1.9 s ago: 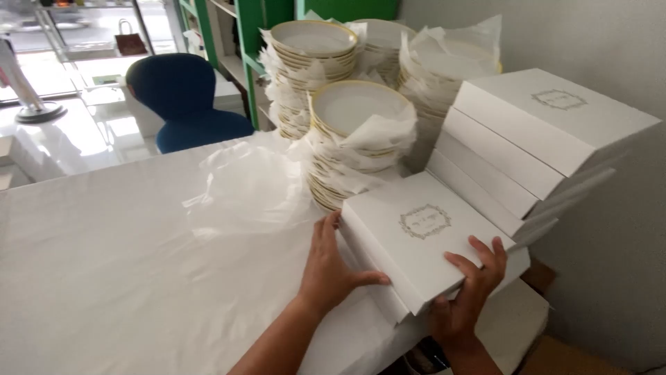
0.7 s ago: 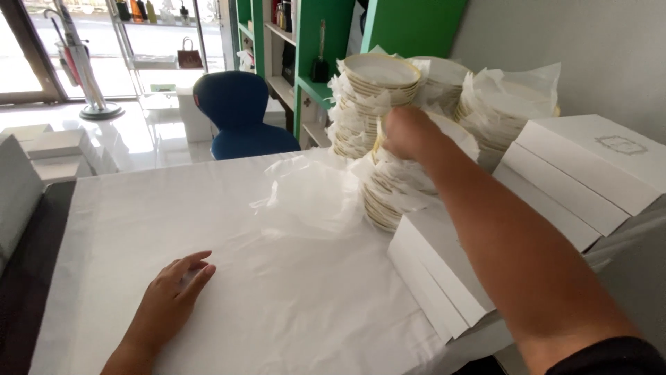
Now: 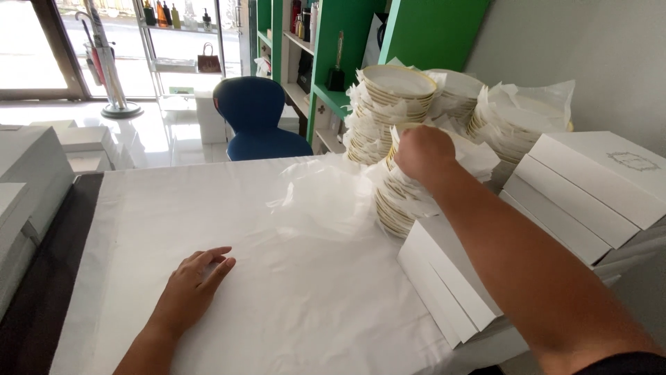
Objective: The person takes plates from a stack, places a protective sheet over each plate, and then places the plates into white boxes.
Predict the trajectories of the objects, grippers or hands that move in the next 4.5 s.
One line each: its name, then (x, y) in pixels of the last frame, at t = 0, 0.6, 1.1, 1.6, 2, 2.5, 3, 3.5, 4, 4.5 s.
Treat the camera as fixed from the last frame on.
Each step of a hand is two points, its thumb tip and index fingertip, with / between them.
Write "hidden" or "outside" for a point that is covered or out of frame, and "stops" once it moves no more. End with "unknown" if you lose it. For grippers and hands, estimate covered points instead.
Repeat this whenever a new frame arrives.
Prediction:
white plate with yellow rim: (450, 151) (444, 139) (460, 109) (496, 85) (389, 108) (248, 319) (230, 339) (238, 321) (237, 326) (238, 314)
white plate with yellow rim: hidden (442, 152) (449, 116) (488, 82) (386, 112) (250, 325) (235, 345) (240, 327) (241, 332) (243, 333)
thin white protective sheet: (468, 154) (440, 136) (459, 107) (481, 112) (377, 100) (244, 314) (213, 260) (321, 183) (309, 194) (309, 194)
thin white protective sheet: hidden hidden hidden hidden hidden (284, 306) (286, 307) (287, 308) (287, 312) (270, 321)
left hand: (229, 260)/(231, 252) (227, 259)/(227, 246) (228, 257)/(230, 246) (231, 258)/(234, 248) (220, 248)/(241, 237) (218, 278)/(241, 267) (224, 288)/(228, 282) (218, 273)/(218, 279) (224, 277)/(219, 275) (220, 262)/(223, 261)
right hand: (403, 151)/(413, 154) (423, 134)/(444, 124) (463, 75)/(481, 73) (526, 44)/(548, 57) (390, 174)/(412, 150) (244, 372)/(254, 369) (244, 303)/(309, 202) (343, 190)/(345, 196) (314, 209)/(322, 189) (263, 252)/(257, 235)

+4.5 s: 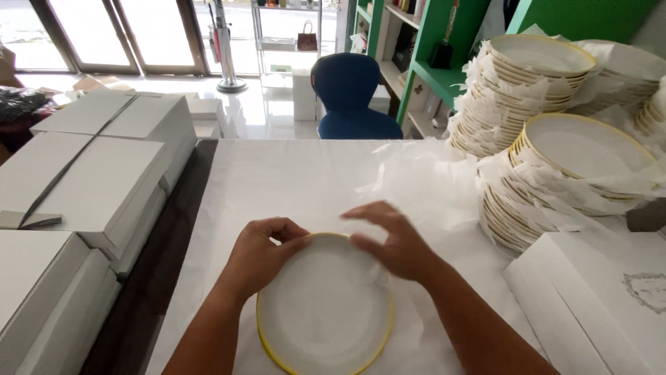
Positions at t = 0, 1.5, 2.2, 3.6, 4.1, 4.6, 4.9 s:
white plate with yellow rim: (326, 304) (341, 194) (335, 204) stops
thin white protective sheet: (349, 310) (307, 313) (325, 290) (312, 318) (322, 316) (326, 310) (323, 310)
left hand: (307, 240)/(309, 239) (296, 251)/(301, 242) (303, 243)/(304, 243) (227, 343)/(234, 340) (270, 335)/(265, 328) (286, 366)/(286, 296) (286, 370)/(285, 290)
right hand: (350, 238)/(344, 218) (379, 205)/(375, 228) (369, 210)/(382, 233) (393, 369)/(385, 372) (386, 345)/(418, 360) (354, 253)/(356, 263) (364, 254)/(368, 263)

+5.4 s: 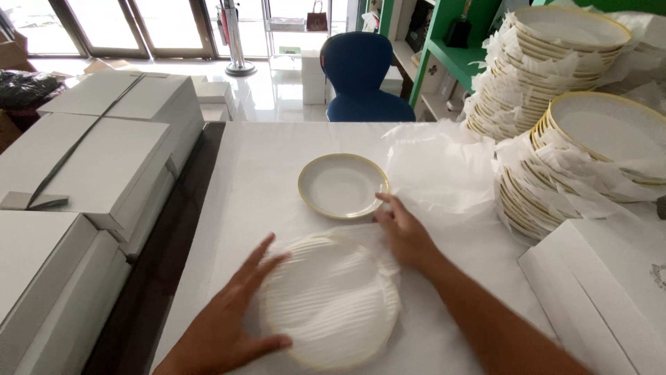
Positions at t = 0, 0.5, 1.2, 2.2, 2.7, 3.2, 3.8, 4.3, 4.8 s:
white plate with yellow rim: (343, 186) (342, 174) (331, 288) (339, 297) (334, 293) stops
thin white protective sheet: (331, 298) (331, 298) (331, 298) (346, 317) (342, 311) stops
white gift box with gold emblem: (36, 262) (36, 262) (36, 262) (36, 262) (36, 262) (36, 262) outside (286, 154) (302, 162)
left hand: (295, 344)/(287, 255) (268, 280)/(259, 302) (266, 280)/(251, 308) (277, 297)/(270, 309) (272, 272)/(258, 298) (260, 214)/(256, 217) (265, 207)/(267, 215) (199, 211)/(236, 190) (265, 205)/(232, 181)
right hand: (379, 209)/(375, 195) (384, 179)/(400, 149) (393, 268)/(393, 264) (385, 268)/(371, 270) (387, 245)/(402, 224) (94, 349)/(11, 317) (27, 353)/outside (349, 136)/(350, 124) (369, 169)/(379, 162)

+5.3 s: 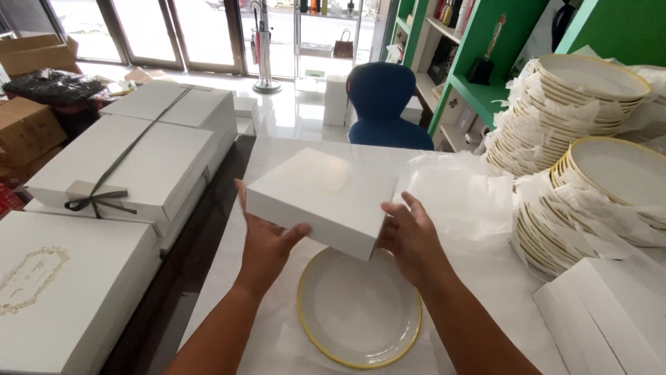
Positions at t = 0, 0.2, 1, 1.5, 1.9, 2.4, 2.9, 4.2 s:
white gift box with gold emblem: (325, 190) (322, 195) (332, 209) (332, 223) (337, 231) (332, 233) (327, 228) (321, 210)
left hand: (308, 228)/(264, 184) (305, 235)/(249, 186) (273, 225)/(263, 176) (308, 242)/(281, 205) (323, 252)/(297, 214) (326, 255)/(295, 215) (293, 222)/(298, 221) (267, 207)/(253, 245)
right hand: (387, 202)/(405, 198) (394, 199)/(398, 192) (370, 224)/(388, 191) (362, 237)/(374, 204) (358, 252)/(354, 224) (359, 255)/(351, 232) (357, 261)/(372, 211) (413, 185)/(407, 183)

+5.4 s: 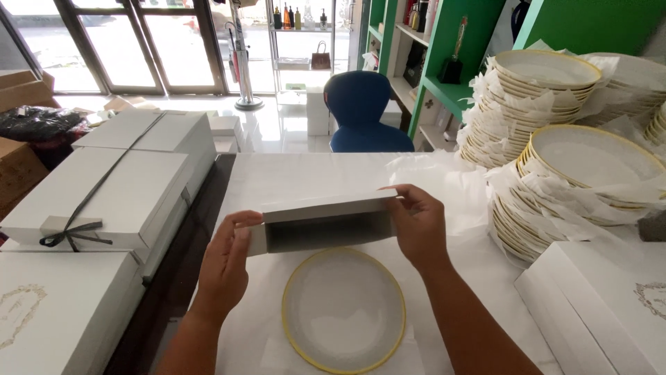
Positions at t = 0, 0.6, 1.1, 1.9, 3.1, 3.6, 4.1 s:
white plate with yellow rim: (343, 310) (343, 310) (343, 310) (361, 300) (362, 289) (395, 272) (399, 281)
white plate with yellow rim: (343, 315) (343, 315) (343, 315) (361, 305) (361, 296) (394, 279) (399, 289)
thin white protective sheet: (343, 326) (343, 326) (343, 326) (363, 321) (365, 319) (394, 308) (380, 311)
white gift box with gold emblem: (328, 219) (326, 228) (309, 195) (300, 198) (301, 195) (336, 213) (368, 235)
left hand: (245, 230)/(262, 221) (271, 257)/(293, 248) (272, 250)/(288, 212) (277, 249)/(296, 228) (278, 247)/(291, 214) (306, 275)/(325, 242) (346, 317)/(370, 276)
right hand: (386, 194)/(380, 191) (383, 199)/(374, 196) (398, 197)/(406, 189) (409, 289)/(402, 288) (409, 298)/(395, 308) (450, 291)/(431, 305) (435, 272)/(413, 279)

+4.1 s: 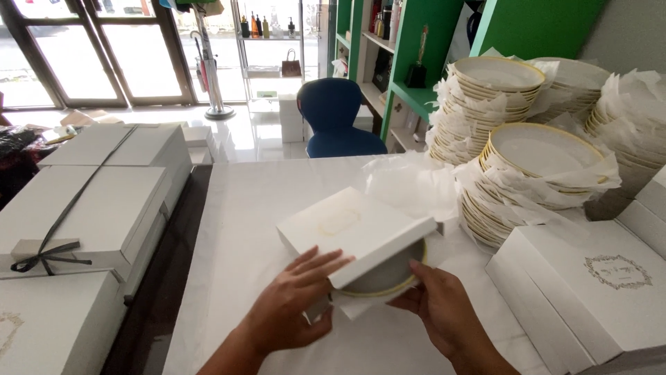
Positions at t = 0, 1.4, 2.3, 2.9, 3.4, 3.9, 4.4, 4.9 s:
white plate with yellow rim: (380, 271) (323, 220) (319, 215) hidden hidden hidden hidden hidden
thin white protective sheet: (364, 300) (323, 220) (318, 213) hidden hidden hidden hidden hidden
white gift box with gold emblem: (349, 231) (326, 231) (318, 245) (321, 250) (324, 250) (324, 251) (321, 251) (315, 250)
left hand: (333, 311)/(353, 269) (307, 265)/(284, 237) (276, 250)/(260, 222) (274, 252)/(252, 231) (252, 243)/(262, 230) (254, 245)/(262, 234) (260, 247)/(261, 239) (257, 247)/(261, 240)
right hand: (412, 261)/(393, 269) (490, 171)/(469, 144) (351, 233)/(377, 200) (386, 224)/(390, 206) (391, 218)/(391, 210) (393, 219)/(392, 211) (379, 229)/(376, 214) (318, 254)/(314, 250)

